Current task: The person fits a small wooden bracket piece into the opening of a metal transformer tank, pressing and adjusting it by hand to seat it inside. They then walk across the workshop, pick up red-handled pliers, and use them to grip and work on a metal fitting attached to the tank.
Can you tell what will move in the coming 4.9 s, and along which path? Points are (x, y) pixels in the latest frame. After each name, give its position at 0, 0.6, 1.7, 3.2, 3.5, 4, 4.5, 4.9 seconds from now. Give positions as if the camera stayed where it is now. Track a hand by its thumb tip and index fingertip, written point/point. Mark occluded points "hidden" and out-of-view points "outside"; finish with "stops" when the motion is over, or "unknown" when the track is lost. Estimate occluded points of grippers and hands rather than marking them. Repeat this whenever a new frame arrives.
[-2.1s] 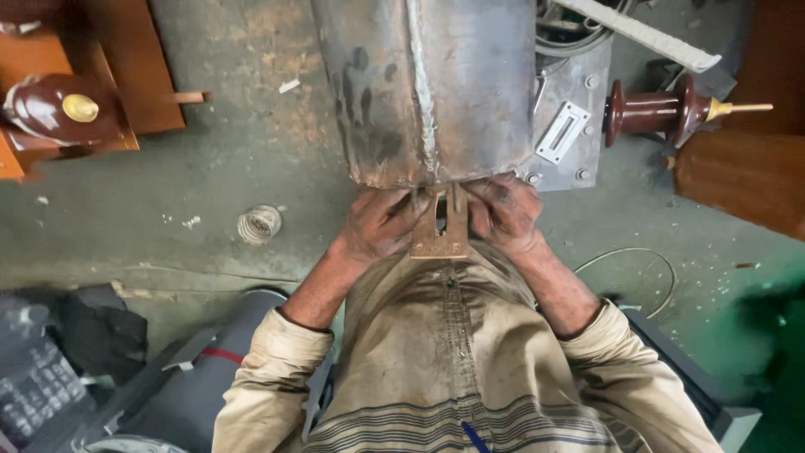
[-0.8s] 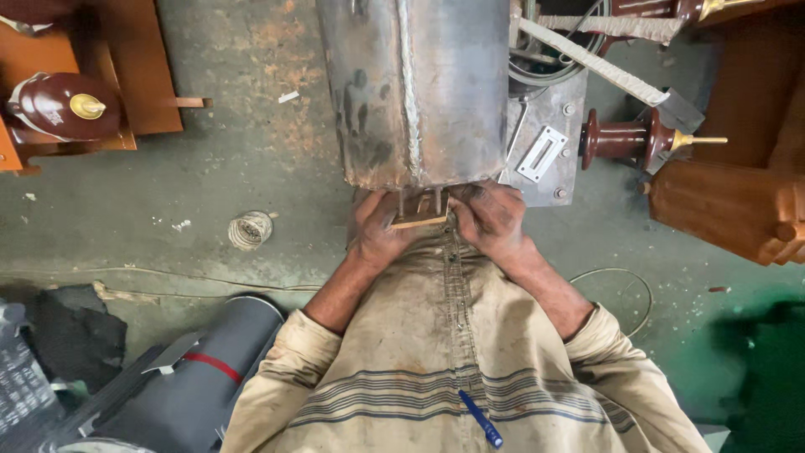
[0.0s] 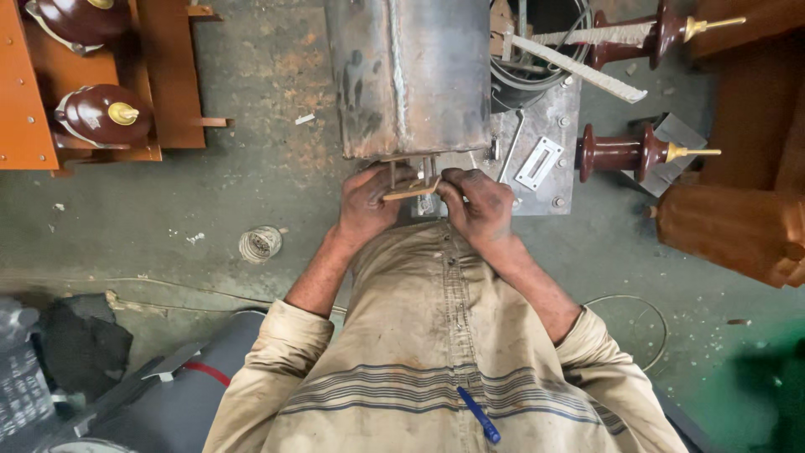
small brown slotted bracket piece: (411, 191) (443, 226) (447, 202) (441, 216) (437, 191) (440, 199) (434, 183) (445, 188)
left hand: (399, 188)/(410, 170) (423, 216)/(419, 199) (427, 197)/(423, 181) (416, 216)/(408, 209) (422, 195)/(408, 182) (416, 212)/(418, 192) (411, 187)/(414, 176) (428, 186)/(423, 176)
right hand: (444, 183)/(447, 178) (454, 201)/(459, 195) (451, 188)/(458, 180) (464, 210)/(466, 214) (458, 192)/(463, 188) (459, 197)/(466, 207) (457, 186)/(452, 181) (462, 187)/(459, 185)

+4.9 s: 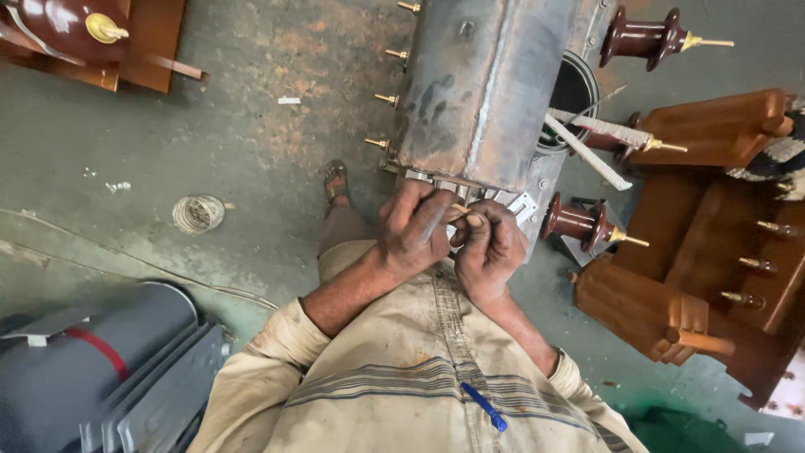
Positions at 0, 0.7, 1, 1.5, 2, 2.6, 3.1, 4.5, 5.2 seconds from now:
small brown slotted bracket piece: (462, 210) (454, 211) (455, 222) (447, 205) (453, 211) (453, 204) (449, 190) (454, 269) (454, 214)
left hand: (444, 204)/(448, 194) (450, 212)/(447, 199) (453, 215)/(451, 200) (432, 214)/(434, 191) (411, 205)/(426, 200) (413, 197)/(428, 189) (413, 192)/(415, 176) (421, 243)/(433, 234) (423, 197)/(435, 207)
right hand: (477, 213)/(473, 211) (465, 207)/(467, 196) (458, 224)/(458, 210) (443, 224)/(469, 194) (444, 210)/(470, 201) (444, 204)/(471, 201) (469, 203)/(485, 194) (471, 245)/(475, 247) (463, 231)/(463, 233)

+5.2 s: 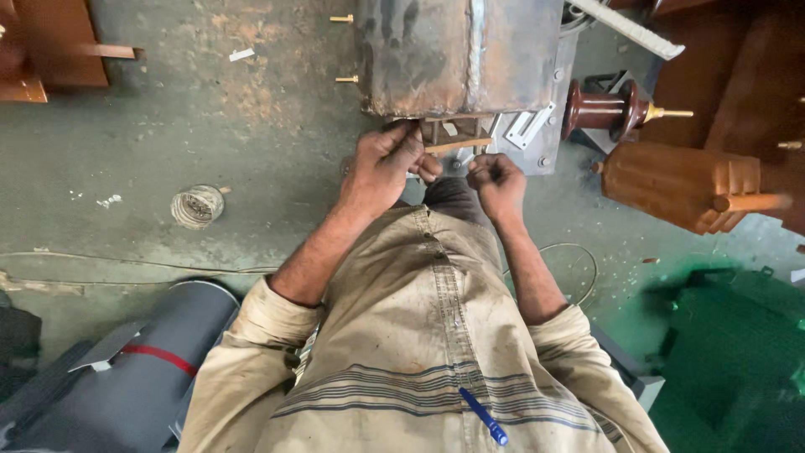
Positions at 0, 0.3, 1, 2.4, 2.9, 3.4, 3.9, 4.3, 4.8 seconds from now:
small brown slotted bracket piece: (458, 145) (441, 140) (461, 126) (537, 149) (541, 153) (550, 156) (547, 172) (547, 180) (524, 171)
thin metal hand tool: hidden hidden hidden (552, 143) (541, 142) (573, 140) (555, 138) stops
left hand: (417, 134)/(434, 141) (407, 125)/(423, 135) (420, 130)/(431, 126) (474, 145)/(481, 136) (501, 144)/(497, 131) (507, 147)/(494, 129) (509, 151)/(495, 130) (508, 145)/(493, 126) (488, 139)/(472, 112)
right hand: (472, 158)/(472, 159) (428, 165)/(432, 151) (436, 155)/(435, 145) (608, 156)/(611, 163) (548, 136)/(547, 141) (562, 136)/(565, 150) (547, 146)/(544, 156) (541, 152)/(540, 166) (547, 147)/(528, 159)

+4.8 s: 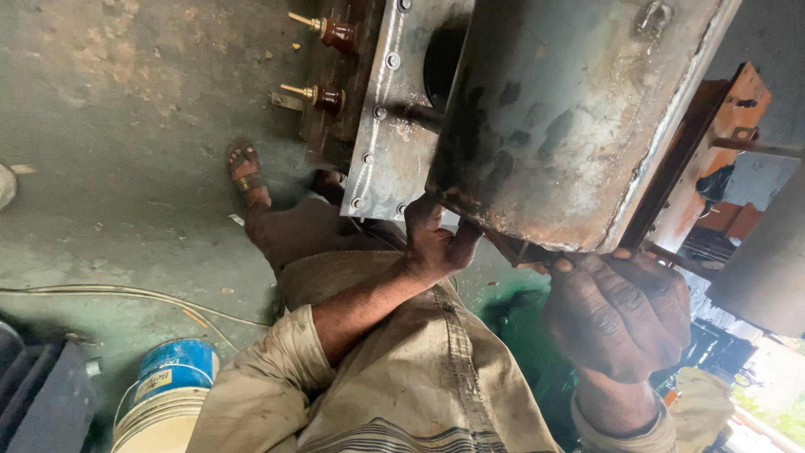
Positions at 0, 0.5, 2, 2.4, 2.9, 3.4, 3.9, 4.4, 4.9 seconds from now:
small brown slotted bracket piece: (516, 254) (539, 242) (530, 239) (471, 228) (418, 215) (485, 230) (455, 217) (485, 247) (477, 206)
left hand: (481, 215)/(473, 187) (495, 210)/(483, 188) (479, 200)/(473, 184) (426, 195)/(430, 189) (406, 190)/(402, 186) (439, 193)/(441, 186) (411, 183)/(414, 182) (437, 202)/(440, 193) (441, 186)/(438, 177)
right hand: (577, 258)/(570, 271) (590, 253)/(593, 258) (581, 266)/(590, 258) (518, 279)/(530, 276) (482, 279)/(487, 276) (469, 267)/(481, 262) (489, 234)/(507, 238) (512, 245)/(525, 250) (466, 229)/(482, 230)

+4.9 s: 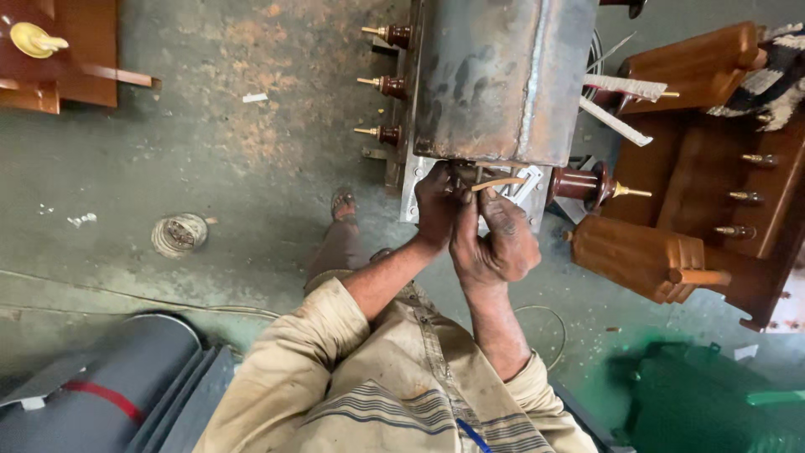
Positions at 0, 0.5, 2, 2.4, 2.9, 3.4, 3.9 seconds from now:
small brown slotted bracket piece: (497, 184) hidden (458, 182) (439, 154) (425, 146) (437, 129) (431, 129)
left hand: (473, 178)/(469, 171) (476, 218)/(464, 185) (446, 176)/(455, 174) (442, 160)/(443, 152) (443, 148)/(448, 147) (465, 140)/(453, 133) (423, 157)/(394, 150)
right hand: (476, 196)/(487, 192) (476, 210)/(486, 211) (445, 188)/(460, 188) (440, 202)/(452, 198) (460, 171)/(467, 165) (464, 155)/(477, 147) (433, 148)/(466, 144)

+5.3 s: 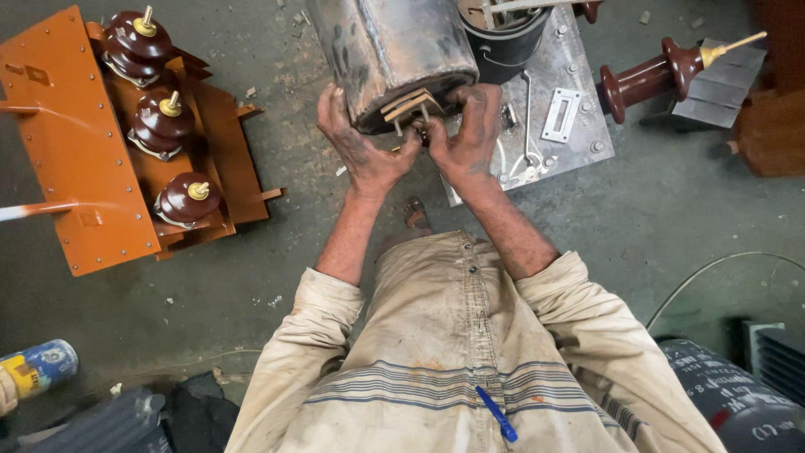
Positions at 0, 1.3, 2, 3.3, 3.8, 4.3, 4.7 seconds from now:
small brown slotted bracket piece: (413, 109) (413, 122) (404, 111) (410, 117) (408, 126) (411, 111) (411, 115)
left hand: (417, 116)/(336, 78) (389, 133)/(366, 91) (390, 117)/(362, 76) (426, 143)/(333, 99) (423, 132)/(333, 114) (409, 128)/(331, 84) (413, 133)/(332, 91)
right hand: (435, 117)/(454, 94) (415, 126)/(448, 113) (409, 123)/(433, 96) (445, 121)/(453, 114) (447, 130)/(452, 128) (424, 126)/(448, 109) (428, 127)/(452, 110)

